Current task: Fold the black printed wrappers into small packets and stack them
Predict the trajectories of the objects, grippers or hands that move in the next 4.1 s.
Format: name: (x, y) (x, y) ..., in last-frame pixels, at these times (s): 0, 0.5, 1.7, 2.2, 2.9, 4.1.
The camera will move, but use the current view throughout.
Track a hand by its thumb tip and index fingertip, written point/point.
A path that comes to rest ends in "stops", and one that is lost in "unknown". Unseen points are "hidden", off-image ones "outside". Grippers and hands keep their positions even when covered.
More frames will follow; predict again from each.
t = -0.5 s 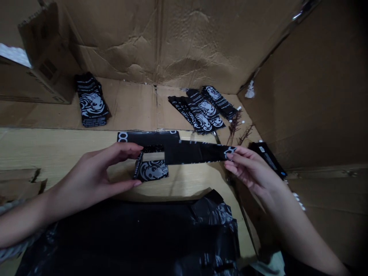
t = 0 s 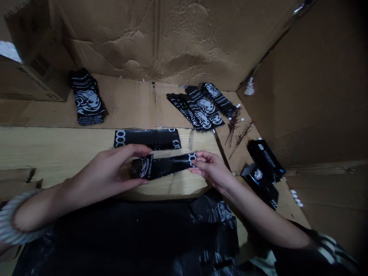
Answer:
black printed wrapper: (141, 168) (148, 168) hidden hidden hidden hidden
black printed wrapper: (170, 164) (175, 164) (150, 168) (151, 167) (148, 168) (156, 163)
black printed wrapper: (147, 138) (147, 138) (147, 138) (147, 138) (147, 138) (135, 139)
left hand: (144, 173)/(147, 153) (142, 175)/(151, 153) (131, 178)/(137, 157) (140, 174)/(138, 169) (118, 146)/(118, 136) (102, 140)/(104, 133)
right hand: (187, 163)/(195, 158) (185, 164)/(191, 161) (164, 174)/(154, 163) (167, 176)/(156, 166) (156, 179)/(150, 162) (159, 170)/(152, 142)

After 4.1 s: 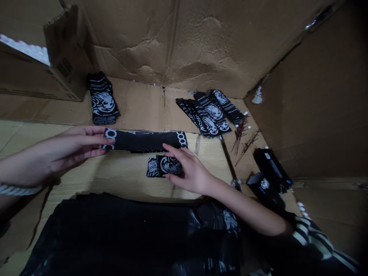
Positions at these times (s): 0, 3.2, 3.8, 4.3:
black printed wrapper: (145, 140) (142, 171) (135, 168) (133, 164)
left hand: (114, 139)/(116, 133) (132, 170)/(130, 165) (123, 167)/(122, 165) (129, 173)/(126, 160)
right hand: (167, 173)/(162, 145) (173, 179)/(162, 169) (163, 180)/(155, 164) (156, 177)/(150, 155)

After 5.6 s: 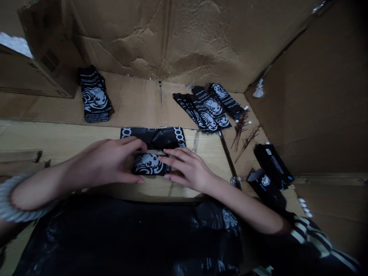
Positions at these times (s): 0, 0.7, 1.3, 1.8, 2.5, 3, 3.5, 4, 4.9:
left hand: (146, 175)/(145, 153) (139, 176)/(148, 160) (130, 173)/(144, 168) (127, 179)/(146, 170) (137, 182)/(141, 170) (132, 177)/(123, 167) (129, 166)/(124, 166) (151, 173)/(147, 158) (156, 171)/(160, 153)
right hand: (164, 175)/(158, 160) (164, 172)/(155, 164) (163, 173)/(154, 166) (164, 173)/(153, 166) (155, 178)/(150, 158) (160, 175)/(161, 155) (178, 163)/(169, 161) (176, 136)/(179, 130) (183, 136)/(190, 133)

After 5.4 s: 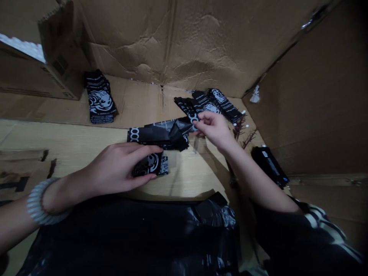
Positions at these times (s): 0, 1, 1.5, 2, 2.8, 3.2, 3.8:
black printed wrapper: (151, 164) (143, 162) (151, 164) (152, 166) hidden hidden hidden
black printed wrapper: (169, 130) (177, 152) (176, 160) (174, 163) (151, 167) (153, 165) (161, 165)
left hand: (154, 170)/(161, 152) (142, 171)/(149, 145) (152, 172)/(158, 147) (151, 173)/(159, 151) (130, 175)/(132, 158) (140, 174)/(145, 159) (137, 130)/(128, 122)
right hand: (189, 122)/(197, 123) (202, 141)/(210, 138) (186, 157)/(192, 151) (180, 163)/(185, 152) (167, 179)/(154, 159) (163, 174)/(156, 151) (171, 174)/(165, 149)

